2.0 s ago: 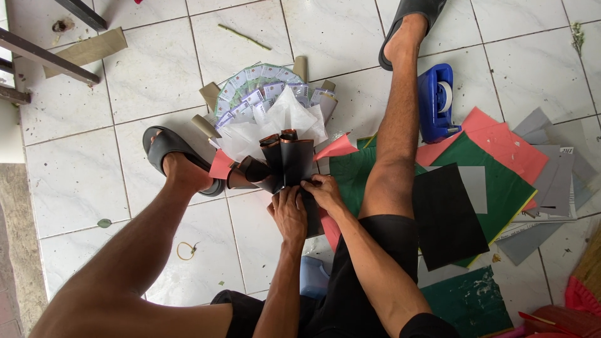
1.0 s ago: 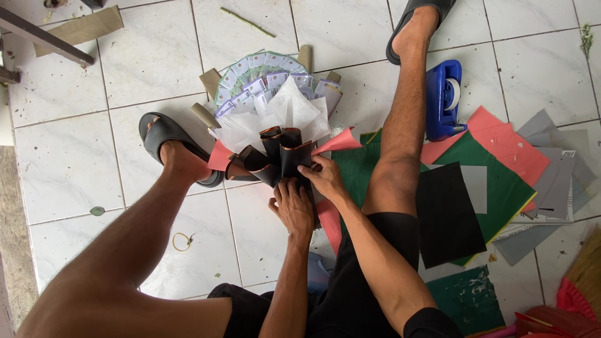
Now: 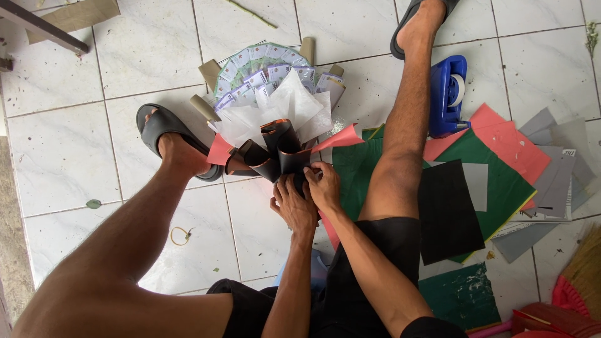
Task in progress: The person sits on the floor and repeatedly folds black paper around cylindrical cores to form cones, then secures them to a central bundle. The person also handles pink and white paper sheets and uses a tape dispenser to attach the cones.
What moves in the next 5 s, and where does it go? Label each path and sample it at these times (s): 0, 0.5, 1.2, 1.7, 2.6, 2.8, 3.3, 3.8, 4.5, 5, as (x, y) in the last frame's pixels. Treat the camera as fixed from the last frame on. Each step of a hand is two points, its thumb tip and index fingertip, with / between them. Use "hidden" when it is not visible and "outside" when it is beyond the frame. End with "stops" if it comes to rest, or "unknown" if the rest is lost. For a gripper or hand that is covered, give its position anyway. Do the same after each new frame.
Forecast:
rolled black paper sheet with copper edge: (298, 178) (295, 185) (303, 189) (290, 198) (326, 174) (322, 175) (312, 169) (310, 166) (322, 169) (306, 186)
left hand: (307, 184)/(294, 177) (290, 172)/(290, 172) (299, 168)/(297, 172) (267, 166)/(265, 164) (302, 191)/(300, 177) (307, 180)/(307, 174) (299, 172)/(296, 171) (301, 169)/(295, 168) (305, 163)/(311, 167) (300, 151)/(305, 158)
right hand: (305, 170)/(311, 167) (303, 178)/(305, 173) (313, 191)/(314, 186) (302, 202)/(303, 195) (334, 181)/(337, 177) (330, 181)/(332, 177) (315, 170)/(316, 169) (312, 166)/(315, 167) (326, 170)/(329, 165) (321, 190)/(320, 189)

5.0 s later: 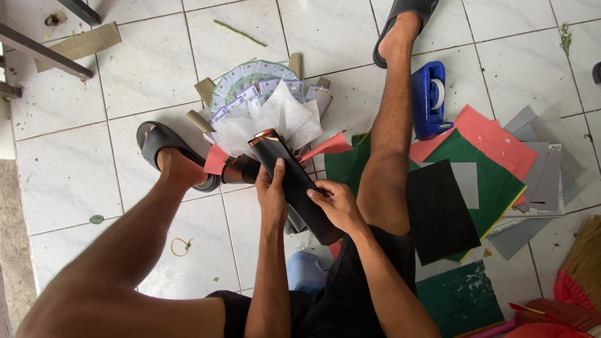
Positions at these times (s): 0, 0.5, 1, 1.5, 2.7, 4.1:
rolled black paper sheet with copper edge: (295, 188) (292, 193) (275, 184) (284, 189) (300, 176) (302, 177)
left hand: (286, 153)/(291, 160) (274, 159)/(276, 161) (256, 150)/(258, 150) (266, 149)/(269, 150) (287, 136)/(284, 129) (294, 142)/(293, 129)
right hand: (310, 192)/(310, 191) (310, 206)/(307, 203) (313, 227)/(315, 219) (310, 220)/(311, 216) (298, 174)/(299, 173) (300, 166)/(303, 167)

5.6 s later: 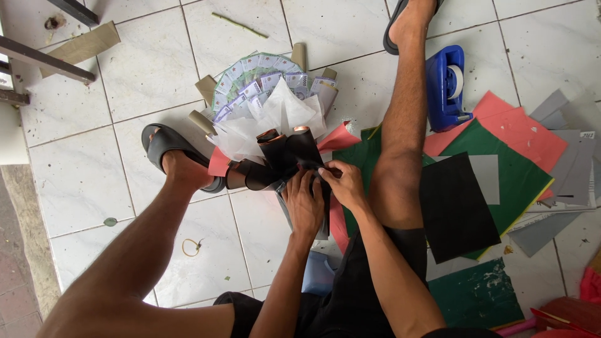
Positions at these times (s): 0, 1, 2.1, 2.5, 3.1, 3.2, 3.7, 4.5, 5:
rolled black paper sheet with copper edge: (311, 174) (313, 178) (315, 186) (318, 192) (329, 174) (334, 180) (452, 192) (409, 213) (400, 211)
left hand: (317, 181)/(314, 174) (311, 191)/(307, 180) (307, 174)/(310, 173) (290, 169)/(299, 159) (326, 191)/(325, 187) (339, 203)/(333, 187) (412, 285)/(405, 258) (383, 228)/(385, 226) (361, 226)/(364, 218)
right hand: (319, 170)/(323, 169) (303, 166)/(307, 162) (320, 176)/(321, 175) (330, 173)/(334, 167) (351, 239)/(364, 213) (399, 233)/(387, 226) (471, 257)/(459, 253) (435, 251)/(435, 235) (436, 255)/(434, 241)

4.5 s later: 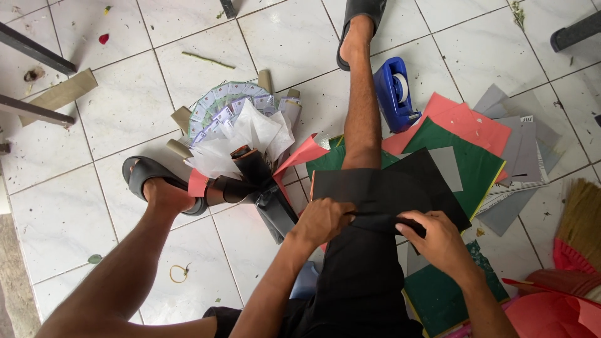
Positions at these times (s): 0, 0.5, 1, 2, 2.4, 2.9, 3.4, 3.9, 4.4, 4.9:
rolled black paper sheet with copper edge: (374, 200) (365, 198) (369, 198) (368, 225) (363, 240) (362, 220) (361, 228) (343, 213) (319, 203) (313, 202)
left hand: (351, 215)/(354, 214) (334, 218)/(336, 211) (363, 236)/(362, 214) (344, 213)/(344, 208) (350, 232)/(350, 220) (350, 215)/(354, 213) (339, 232)/(347, 213) (340, 215)/(343, 211) (321, 202)/(325, 198) (312, 200)/(320, 194)
right hand: (401, 231)/(401, 218) (399, 231)/(395, 218) (390, 228)/(382, 220) (399, 214)/(389, 206) (388, 242)/(386, 226) (397, 221)/(396, 220) (391, 238)/(390, 222) (366, 240)/(365, 232) (344, 233)/(345, 234) (335, 231)/(341, 234)

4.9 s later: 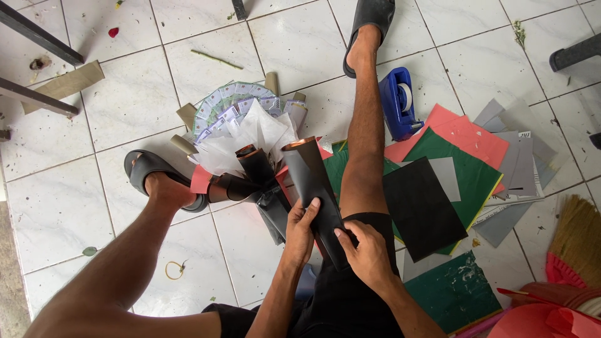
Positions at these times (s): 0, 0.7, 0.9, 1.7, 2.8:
rolled black paper sheet with copper edge: (317, 202) (281, 219) (278, 226) (289, 198) (281, 182)
left hand: (317, 199)/(325, 194) (277, 215)/(284, 222) (270, 213)/(281, 230) (295, 192)/(290, 190) (275, 189)/(271, 186)
right hand: (337, 232)/(342, 235) (304, 237)/(294, 238) (294, 247)/(290, 246) (303, 209)/(304, 210) (287, 185)/(290, 182)

